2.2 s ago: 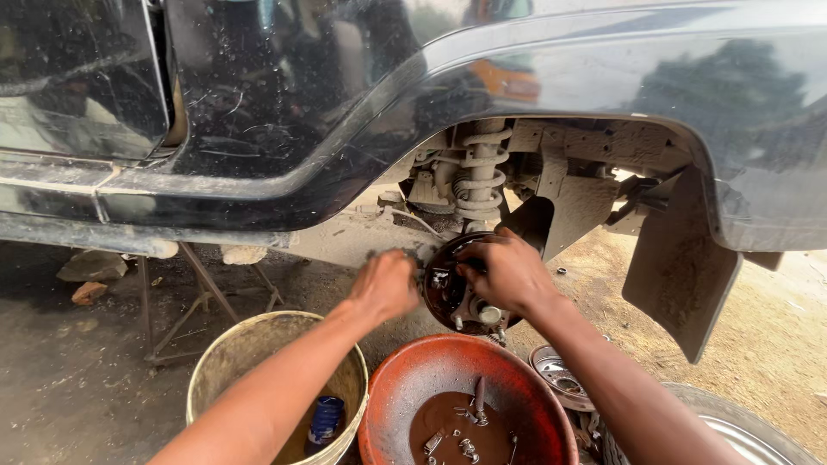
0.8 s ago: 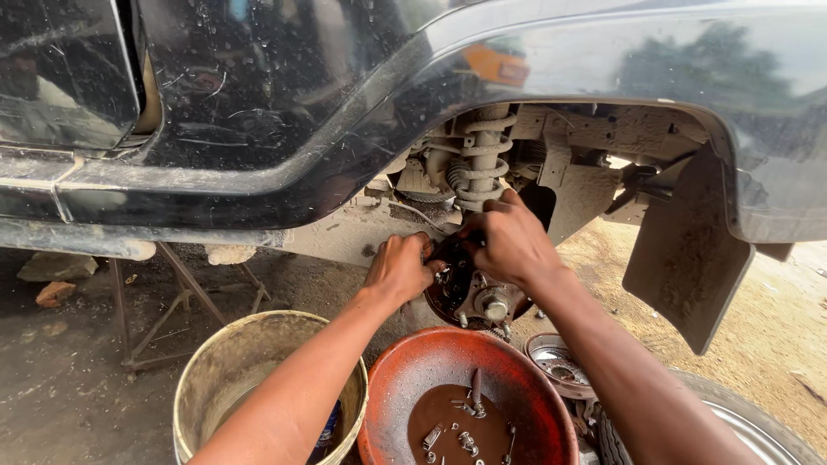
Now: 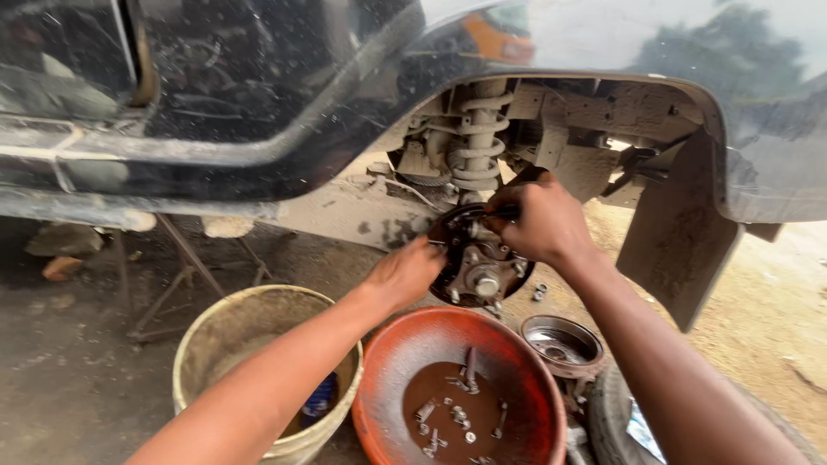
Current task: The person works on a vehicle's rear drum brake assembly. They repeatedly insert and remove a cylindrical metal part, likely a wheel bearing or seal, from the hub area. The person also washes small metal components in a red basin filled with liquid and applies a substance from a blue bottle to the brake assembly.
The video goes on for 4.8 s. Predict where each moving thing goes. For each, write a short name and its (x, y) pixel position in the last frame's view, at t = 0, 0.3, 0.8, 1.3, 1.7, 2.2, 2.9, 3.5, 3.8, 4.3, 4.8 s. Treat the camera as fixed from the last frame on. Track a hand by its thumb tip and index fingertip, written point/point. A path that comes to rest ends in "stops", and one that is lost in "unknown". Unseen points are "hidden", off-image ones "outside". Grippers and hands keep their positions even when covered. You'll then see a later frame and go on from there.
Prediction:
dark oily rag strip: (504, 213) (518, 214) (515, 214) (403, 303) (419, 283) (414, 307) (429, 299) (386, 340) (429, 328) (422, 336) (444, 322)
left hand: (418, 269)/(431, 264) (421, 295)/(417, 285) (407, 304)/(400, 296) (383, 284)/(390, 282) (412, 282)/(416, 279) (424, 286)/(420, 286) (428, 279)/(427, 285) (412, 309)/(411, 315) (431, 314)/(430, 317) (434, 314)/(430, 310) (447, 311)/(446, 302)
right hand: (493, 224)/(491, 207) (495, 224)/(501, 210) (497, 217)/(498, 210) (447, 304)/(445, 272) (426, 305)/(435, 280) (420, 316)/(433, 284) (424, 303)/(429, 284) (452, 312)/(463, 330) (468, 322)/(471, 340) (484, 327)/(485, 351) (488, 366)/(489, 383)

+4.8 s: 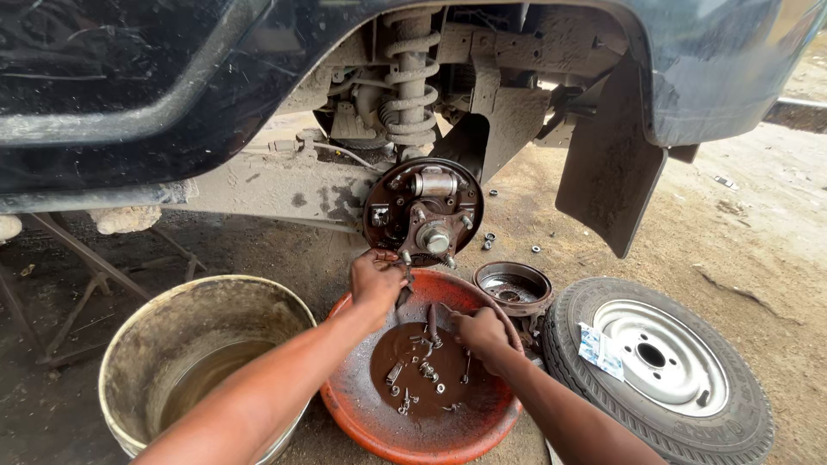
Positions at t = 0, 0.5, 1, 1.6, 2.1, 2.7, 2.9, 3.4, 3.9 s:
dark oily rag strip: (403, 284) (444, 282) (434, 312) (430, 302) (438, 327) (459, 304) (444, 275) (433, 270) (414, 269)
left hand: (404, 272)/(401, 263) (410, 299)/(435, 271) (399, 321)/(417, 302) (395, 347)/(393, 340) (384, 348)/(383, 341) (432, 337)/(423, 308) (454, 307)/(449, 300) (432, 288)/(435, 290) (405, 283)/(400, 288)
right hand: (452, 319)/(456, 335) (439, 310)/(459, 308) (445, 315)/(449, 311) (459, 338)/(448, 317) (438, 347)/(443, 334) (463, 287)/(458, 293) (463, 277)/(461, 252) (454, 287)/(452, 270) (441, 300)/(441, 264)

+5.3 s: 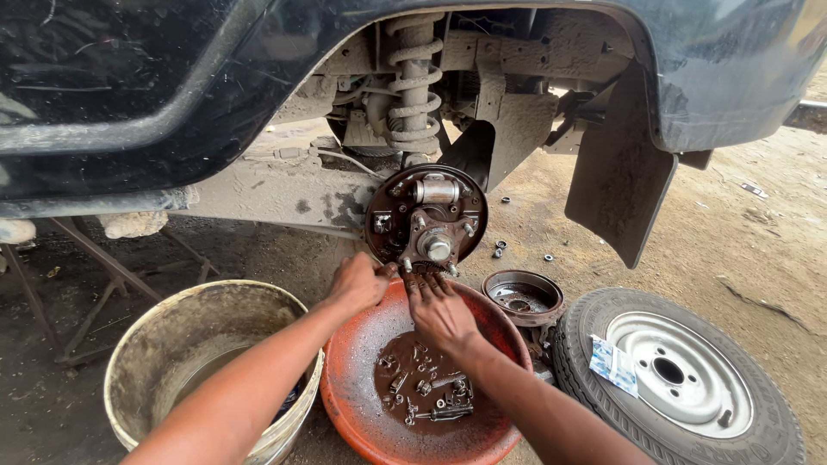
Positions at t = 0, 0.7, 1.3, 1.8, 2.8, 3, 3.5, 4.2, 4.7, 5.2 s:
dark oily rag strip: (395, 273) (462, 286) (463, 245) (457, 245) (462, 217) (473, 218) (463, 221) (448, 223) (448, 217) (445, 238)
left hand: (376, 283)/(377, 284) (436, 288)/(436, 290) (340, 283)/(345, 276) (347, 278)/(352, 278) (362, 253)/(382, 220) (365, 245)/(382, 237) (367, 243)/(384, 223) (361, 243)/(383, 236) (358, 244)/(382, 241) (364, 245)/(385, 244)
right hand: (421, 310)/(410, 269) (484, 277)/(456, 250) (469, 258)/(456, 250) (468, 252)/(457, 245) (472, 217)/(450, 201) (471, 218)/(471, 205) (477, 225)/(465, 205) (428, 217)/(437, 215) (432, 213)/(456, 239) (435, 228)/(437, 238)

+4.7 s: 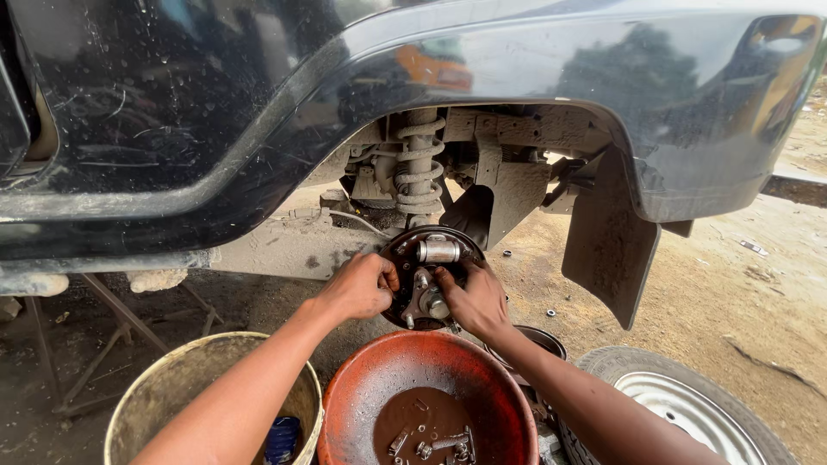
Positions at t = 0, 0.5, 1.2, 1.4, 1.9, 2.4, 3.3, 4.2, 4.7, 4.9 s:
dark oily rag strip: (454, 275) (451, 295) (447, 324) (462, 325) (462, 313) (462, 312) hidden hidden hidden hidden
left hand: (367, 300)/(391, 297) (373, 301)/(393, 299) (383, 338)/(397, 298) (414, 333)/(404, 308) (392, 334)/(398, 293) (400, 336)/(394, 297) (415, 336)/(405, 301) (408, 339)/(396, 298) (412, 340)/(400, 299) (408, 335)/(402, 316)
right hand: (439, 272)/(462, 296) (442, 287)/(443, 294) (434, 332)/(458, 304) (452, 344)/(456, 306) (464, 332)/(463, 321) (469, 314)/(461, 298) (474, 323)/(464, 301) (480, 325)/(465, 311) (475, 332)/(456, 302) (466, 322)/(445, 305)

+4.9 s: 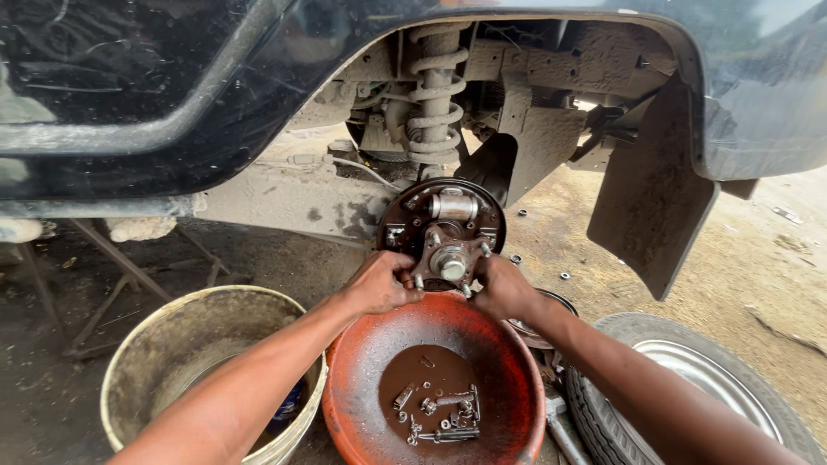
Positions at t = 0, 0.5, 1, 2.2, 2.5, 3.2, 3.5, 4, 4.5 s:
dark oily rag strip: hidden hidden hidden hidden hidden (485, 289) (482, 290) (482, 270) (477, 278)
left hand: (418, 303)/(412, 283) (401, 299)/(388, 288) (398, 294)/(409, 260) (382, 288)/(413, 261) (383, 288)/(400, 279) (397, 289)/(399, 284) (387, 298)/(414, 267) (396, 271)/(401, 264) (386, 275)/(389, 280)
right hand: (481, 290)/(459, 273) (493, 290)/(474, 266) (493, 303)/(478, 277) (500, 304)/(478, 272) (469, 308)/(469, 270) (484, 314)/(474, 276) (489, 305)/(475, 271) (504, 299)/(480, 269) (496, 298)/(478, 278)

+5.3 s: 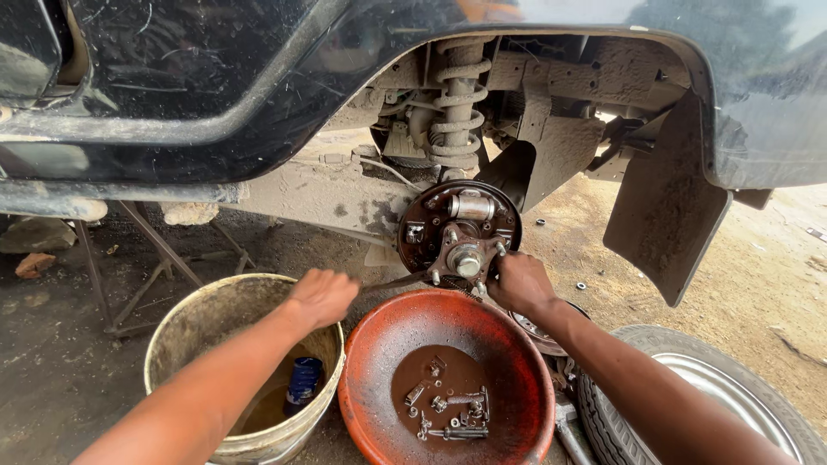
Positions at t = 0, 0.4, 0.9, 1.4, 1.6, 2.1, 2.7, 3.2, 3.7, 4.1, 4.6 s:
dark oily rag strip: (394, 283) (392, 253) (489, 280) (499, 263) (499, 271) (512, 275) (508, 283) (496, 288) (490, 278) (489, 275) (482, 286)
left hand: (325, 292)/(341, 288) (380, 232)/(380, 234) (401, 271)/(422, 259) (405, 282)/(410, 270) (412, 285)/(415, 257) (439, 298)/(419, 270) (398, 266)/(404, 269) (393, 258)/(399, 260) (362, 302)/(373, 300) (399, 266)/(424, 252) (415, 289)/(412, 276)
right hand: (499, 281)/(505, 284) (497, 272)/(490, 256) (492, 278)/(485, 271) (503, 277)/(499, 253) (497, 274)/(503, 265) (537, 282)/(541, 285) (529, 289)/(544, 302) (503, 291)/(520, 299) (495, 278)/(506, 283) (494, 283)/(490, 265) (498, 291)/(496, 286)

